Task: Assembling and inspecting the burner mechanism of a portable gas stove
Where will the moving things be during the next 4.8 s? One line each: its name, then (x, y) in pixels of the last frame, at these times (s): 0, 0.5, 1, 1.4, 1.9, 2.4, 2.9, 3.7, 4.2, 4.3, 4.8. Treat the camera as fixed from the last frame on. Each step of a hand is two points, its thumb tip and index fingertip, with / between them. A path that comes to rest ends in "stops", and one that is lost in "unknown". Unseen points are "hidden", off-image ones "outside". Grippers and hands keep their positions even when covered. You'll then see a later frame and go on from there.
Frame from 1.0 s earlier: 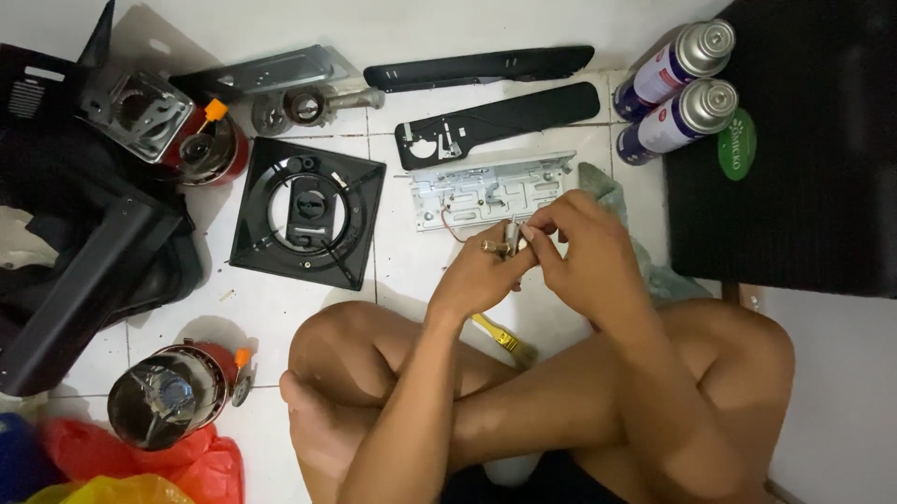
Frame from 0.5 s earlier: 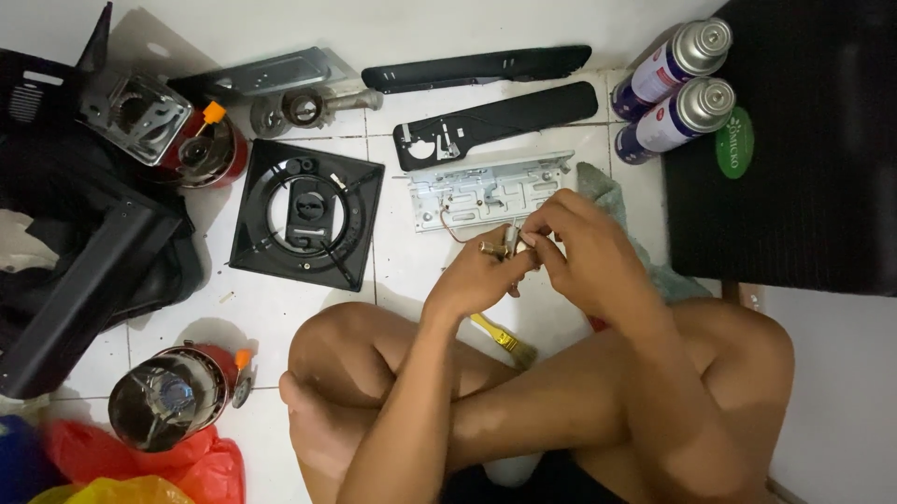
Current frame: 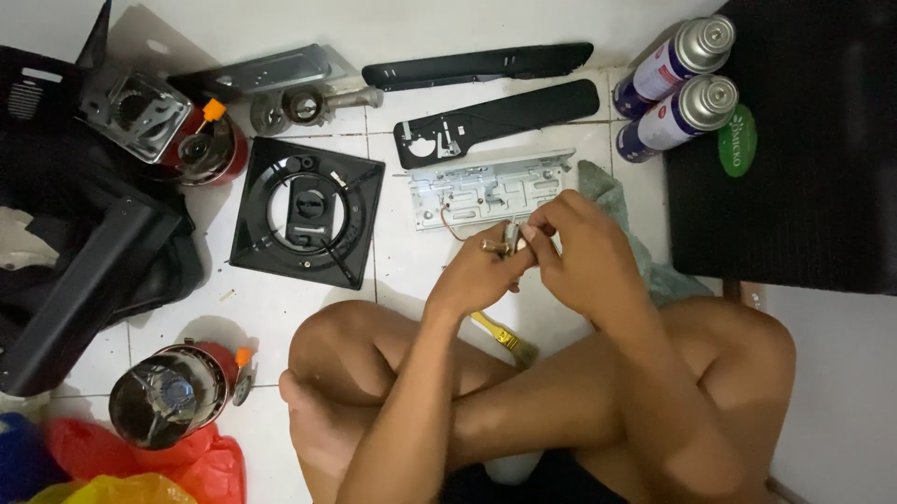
small metal gas valve assembly: (510, 242) (505, 240) (505, 240) (505, 241) (509, 238) (502, 237) (488, 222) (462, 227) (475, 214) stops
red-handled screwdriver: (594, 319) (594, 319) (594, 319) (594, 319) (594, 319) (594, 319) (582, 278) (665, 212) (739, 216) (686, 243) (601, 262)
left hand: (536, 251)/(526, 261) (534, 254)/(532, 257) (534, 249)/(527, 255) (533, 250)/(527, 257) (533, 250)/(529, 257) (527, 246)/(530, 252) (500, 213)/(501, 225) (468, 225)/(480, 226) (483, 210)/(498, 217) (484, 209)/(496, 214) (492, 205)/(498, 208)
right hand: (535, 228)/(532, 235) (525, 230)/(518, 229) (524, 230)/(523, 230) (526, 231)/(521, 233) (532, 216)/(526, 217) (523, 229)/(511, 228) (581, 296)/(595, 265) (676, 233)/(692, 214) (733, 215)/(812, 201) (715, 255)/(774, 216) (631, 286)/(659, 272)

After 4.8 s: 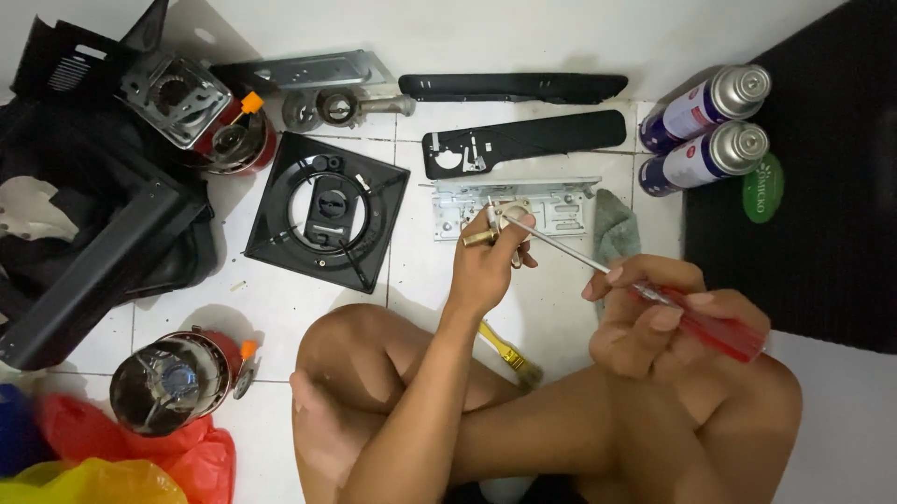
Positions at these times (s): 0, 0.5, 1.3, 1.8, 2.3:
red-handled screwdriver: (641, 287) (635, 282) (633, 249) (646, 227) (642, 183)
left hand: (526, 222)/(529, 225) (525, 224)/(527, 231) (533, 226)/(531, 237) (538, 226)/(538, 230) (539, 224)/(540, 241)
right hand: (672, 312)/(702, 301) (661, 303)/(689, 291) (630, 254)/(669, 231) (657, 244)/(722, 213) (641, 190)/(708, 144)

